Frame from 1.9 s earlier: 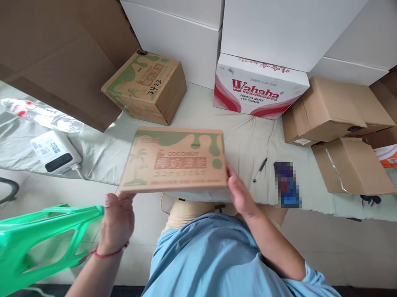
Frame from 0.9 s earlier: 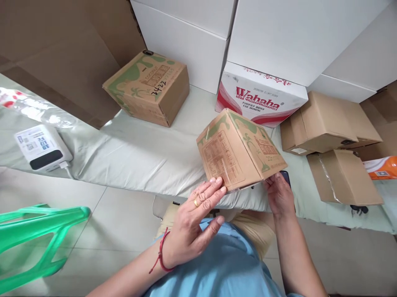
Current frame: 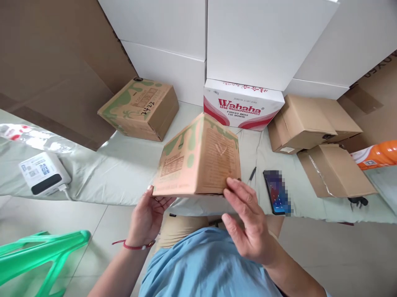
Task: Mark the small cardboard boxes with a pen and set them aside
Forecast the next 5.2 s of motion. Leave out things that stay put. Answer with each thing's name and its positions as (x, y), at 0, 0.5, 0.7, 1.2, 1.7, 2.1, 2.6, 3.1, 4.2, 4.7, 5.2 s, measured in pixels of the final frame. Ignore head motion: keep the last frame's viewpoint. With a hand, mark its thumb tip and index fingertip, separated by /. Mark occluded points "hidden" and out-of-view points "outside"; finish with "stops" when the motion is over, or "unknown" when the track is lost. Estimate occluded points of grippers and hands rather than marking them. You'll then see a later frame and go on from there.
small brown coconut-print cardboard box: (200, 158) (197, 168) (206, 166) (214, 143) (225, 142) (212, 150) (197, 148) (203, 148) (231, 147) (219, 155) (221, 157)
left hand: (155, 183)/(165, 183) (136, 185)/(143, 185) (147, 183)/(152, 177) (183, 170)/(182, 159) (206, 198)/(203, 173) (181, 186)/(175, 169) (148, 171)/(145, 176) (149, 171)/(163, 167) (189, 192)/(196, 186) (214, 198)/(212, 180) (223, 197)/(222, 183)
right hand: (226, 216)/(229, 190) (246, 203)/(247, 180) (253, 190)/(256, 169) (242, 171)/(244, 159) (249, 169)/(248, 168) (248, 171)/(248, 158) (219, 194)/(225, 163) (233, 177)/(239, 156) (221, 194)/(196, 196) (270, 171)/(261, 165) unknown

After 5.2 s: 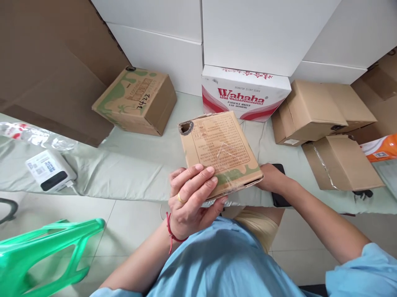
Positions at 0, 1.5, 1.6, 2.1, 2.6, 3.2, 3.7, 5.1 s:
small brown coconut-print cardboard box: (220, 154) (218, 157) (219, 157) (218, 157) (217, 156) (218, 156) (220, 154) (235, 127)
pen with black grip: hidden (214, 106) (217, 105) (214, 102) (202, 106) (213, 102) (255, 93) (254, 181)
left hand: (224, 195)/(221, 182) (224, 198)/(221, 183) (224, 198)/(221, 183) (224, 198)/(223, 183) (223, 198)/(223, 184) (225, 198)/(223, 184) (224, 199)/(221, 184) (220, 144)/(210, 123)

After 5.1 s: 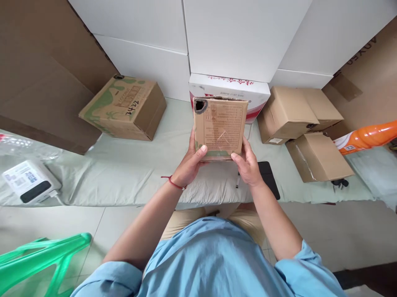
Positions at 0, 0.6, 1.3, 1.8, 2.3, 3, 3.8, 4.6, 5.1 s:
small brown coconut-print cardboard box: (220, 129) (230, 135) (233, 135) (232, 130) (232, 124) (223, 137) (229, 145) (372, 164) (363, 155)
black smartphone: (269, 179) (266, 180) (267, 181) (246, 167) (242, 168) (267, 181) hidden (272, 179) (272, 179)
left hand: (206, 144)/(198, 126) (224, 153)/(206, 138) (228, 156)/(208, 141) unknown
right hand: (233, 154)/(238, 133) (264, 185)/(283, 177) (261, 188)/(274, 180) (227, 185)/(261, 161) (223, 185)/(258, 162) (259, 189)/(274, 180) (271, 171)/(261, 168) (396, 209)/(362, 193) (351, 192)/(338, 189)

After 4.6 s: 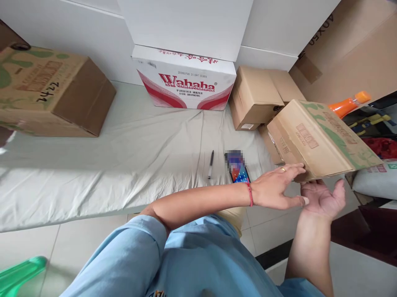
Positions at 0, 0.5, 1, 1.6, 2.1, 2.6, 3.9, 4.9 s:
small brown coconut-print cardboard box: (319, 140) (316, 133) (282, 136) stops
small brown coconut-print cardboard box with handwritten 2422: (53, 92) (53, 92) (53, 92) (49, 93) (85, 105) (110, 108) (159, 147) (139, 156)
black smartphone: (237, 168) (237, 168) (232, 167) (225, 164) (216, 160) (226, 166) stops
left hand: (309, 203)/(310, 172) (273, 188)/(277, 168) (104, 185)/(103, 189) (26, 107)/outside (11, 149)/(66, 157) outside/(61, 122) unknown
right hand: (342, 179)/(318, 169) (311, 169)/(301, 167) (230, 178)/(247, 166) (220, 174)/(239, 161) (205, 157)/(217, 145) (140, 124)/(153, 119) (184, 167)/(190, 149) (172, 174)/(177, 147)

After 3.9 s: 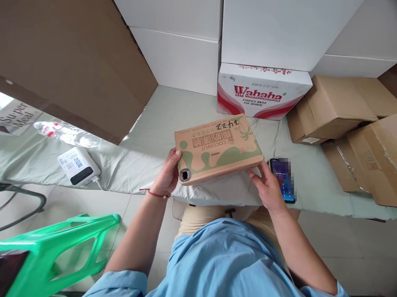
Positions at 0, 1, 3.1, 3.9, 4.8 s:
small brown coconut-print cardboard box with handwritten 2422: (217, 148) (206, 155) (206, 172) (214, 156) (233, 148)
right hand: (249, 172)/(252, 155) (252, 178)/(256, 153) (260, 178)/(260, 154) (251, 166)/(244, 160) (260, 176)/(269, 160)

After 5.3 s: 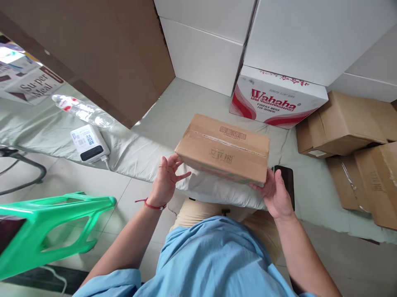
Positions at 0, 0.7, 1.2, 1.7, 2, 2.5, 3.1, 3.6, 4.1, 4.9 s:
small brown coconut-print cardboard box with handwritten 2422: (223, 149) (238, 147) (232, 150) (238, 147) (242, 146) (245, 145) stops
pen with black grip: hidden (266, 185) (266, 185) (266, 185) (266, 185) (296, 196) (253, 152) (241, 149) stops
black smartphone: (286, 185) (286, 185) (285, 187) (297, 188) stops
left hand: (165, 157)/(182, 158) (197, 178)/(198, 165) (206, 183)/(187, 147) (224, 172)/(207, 145) (227, 171)/(213, 151) (225, 173)/(211, 150) (227, 173)/(215, 151) (229, 175)/(210, 149) stops
right hand: (278, 169)/(258, 164) (275, 170)/(270, 160) (280, 187)/(296, 176) (290, 197)/(304, 186) (275, 181)/(279, 176) (297, 190)/(292, 189) (233, 148)/(233, 146) (222, 150)/(220, 155) stops

